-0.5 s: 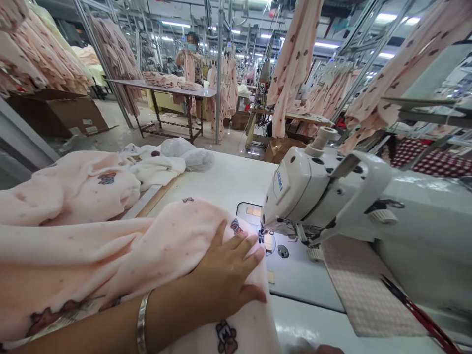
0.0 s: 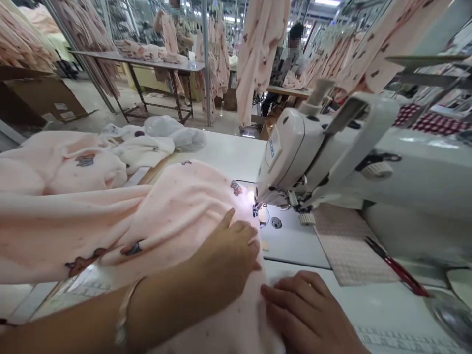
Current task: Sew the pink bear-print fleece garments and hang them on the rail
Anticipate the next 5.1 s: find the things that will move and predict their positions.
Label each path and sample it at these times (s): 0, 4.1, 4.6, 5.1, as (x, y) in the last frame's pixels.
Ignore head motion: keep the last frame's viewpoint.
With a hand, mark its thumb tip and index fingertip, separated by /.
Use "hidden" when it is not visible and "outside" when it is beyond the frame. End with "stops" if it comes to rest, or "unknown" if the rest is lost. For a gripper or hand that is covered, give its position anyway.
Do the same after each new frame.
pink bear-print fleece garment: (166, 224) (94, 324) hidden (120, 254)
left hand: (256, 259)/(260, 249) (230, 222)/(236, 226) unknown

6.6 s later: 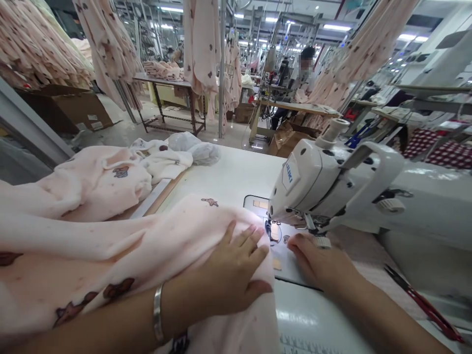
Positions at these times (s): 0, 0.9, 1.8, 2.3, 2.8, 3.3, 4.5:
pink bear-print fleece garment: (155, 254) (183, 224) (172, 207) (175, 200) (187, 204) (179, 210) (178, 210)
left hand: (270, 287)/(268, 250) (263, 239)/(264, 241) (260, 200)/(266, 189) (260, 196)/(265, 190) (244, 261)/(256, 267) (258, 261)/(250, 270) (259, 260)/(265, 233)
right hand: (293, 245)/(289, 246) (272, 275)/(264, 272) (281, 265)/(267, 254) (289, 251)/(278, 240) (270, 256)/(267, 258) (271, 288)/(268, 291) (272, 277)/(263, 273)

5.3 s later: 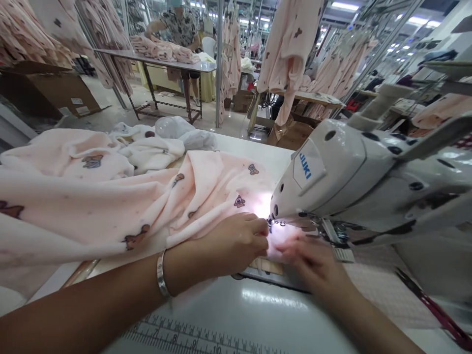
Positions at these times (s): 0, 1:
pink bear-print fleece garment: (173, 202) (164, 204)
left hand: (265, 245)/(259, 254) (265, 257)/(265, 234)
right hand: (287, 247)/(277, 246) (296, 246)/(287, 239)

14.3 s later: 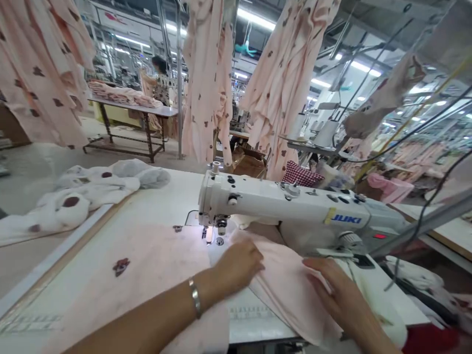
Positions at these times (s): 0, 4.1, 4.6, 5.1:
pink bear-print fleece garment: (151, 275) (130, 278) (135, 277) (149, 282)
pale pink fleece panel: (288, 285) (251, 271) stops
left hand: (264, 268)/(261, 269) (192, 268)/(200, 251) (189, 274)/(197, 255) (191, 243)/(198, 232)
right hand: (309, 274)/(303, 264) (206, 316)/(198, 310) unknown

